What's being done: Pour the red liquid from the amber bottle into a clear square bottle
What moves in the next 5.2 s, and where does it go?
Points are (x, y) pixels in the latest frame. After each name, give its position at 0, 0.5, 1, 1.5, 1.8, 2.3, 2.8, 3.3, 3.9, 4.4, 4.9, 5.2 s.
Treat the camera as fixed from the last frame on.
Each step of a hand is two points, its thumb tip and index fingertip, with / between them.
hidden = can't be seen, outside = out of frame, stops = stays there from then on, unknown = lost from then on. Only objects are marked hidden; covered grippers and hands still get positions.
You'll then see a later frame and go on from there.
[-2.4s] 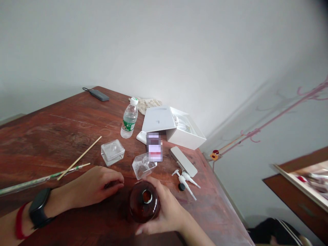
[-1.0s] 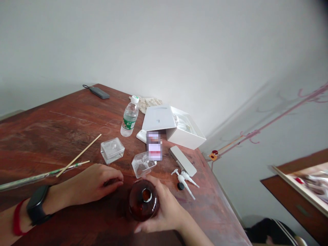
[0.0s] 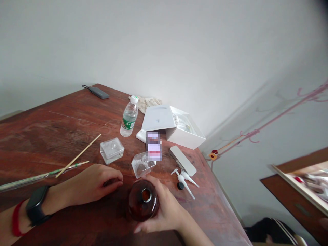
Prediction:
amber bottle: (143, 200) (143, 200) (143, 200) (143, 201) (143, 200) (178, 173) (185, 163) (180, 162) (165, 170) (159, 169) stops
clear square bottle: (143, 165) (143, 165) (143, 165) (143, 165) (143, 165) (143, 165) (142, 161) (132, 161) (134, 165) (130, 169) (131, 171) (132, 172)
left hand: (121, 182)/(120, 190) (121, 182)/(120, 189) (121, 182)/(120, 189) (120, 181)/(120, 188) (123, 176)/(125, 177) (139, 175)/(138, 151) (145, 168)/(141, 148) (134, 171)/(130, 146) (136, 177)/(135, 152) (137, 180)/(137, 153) (137, 182)/(138, 155) (136, 184)/(139, 158)
right hand: outside/(138, 180) outside/(138, 179) outside/(137, 180) outside/(137, 181) outside/(139, 180) (173, 187)/(178, 156) (176, 165)/(189, 150) (166, 167)/(182, 149) (154, 182)/(167, 156) (154, 179)/(161, 156) (157, 178)/(158, 158) (159, 179)/(156, 159)

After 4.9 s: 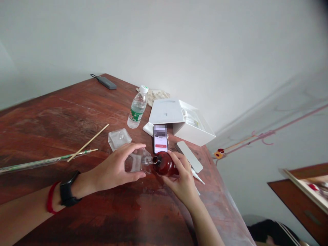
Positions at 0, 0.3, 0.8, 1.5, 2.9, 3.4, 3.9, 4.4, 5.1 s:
left hand: (145, 173)/(146, 147) (144, 175)/(147, 150) (144, 177)/(147, 152) (143, 180)/(147, 151) (141, 180)/(145, 152) (139, 179)/(143, 155) stops
right hand: (163, 171)/(166, 151) (166, 172)/(164, 153) (169, 174)/(164, 154) (170, 171)/(165, 156) (171, 170)/(163, 154) (171, 170)/(162, 153) (170, 170)/(160, 153) stops

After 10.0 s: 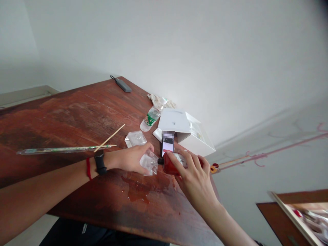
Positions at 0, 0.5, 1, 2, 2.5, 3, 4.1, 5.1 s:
left hand: (150, 176)/(153, 157) (150, 176)/(153, 157) (151, 176)/(153, 157) (149, 176)/(153, 156) (151, 175)/(155, 154) (154, 170)/(157, 148) (149, 167)/(156, 146) (148, 167)/(155, 147)
right hand: (179, 167)/(168, 153) (179, 167)/(168, 153) (180, 167)/(167, 153) (180, 167)/(167, 153) (174, 172)/(170, 154) (166, 174)/(169, 153) stops

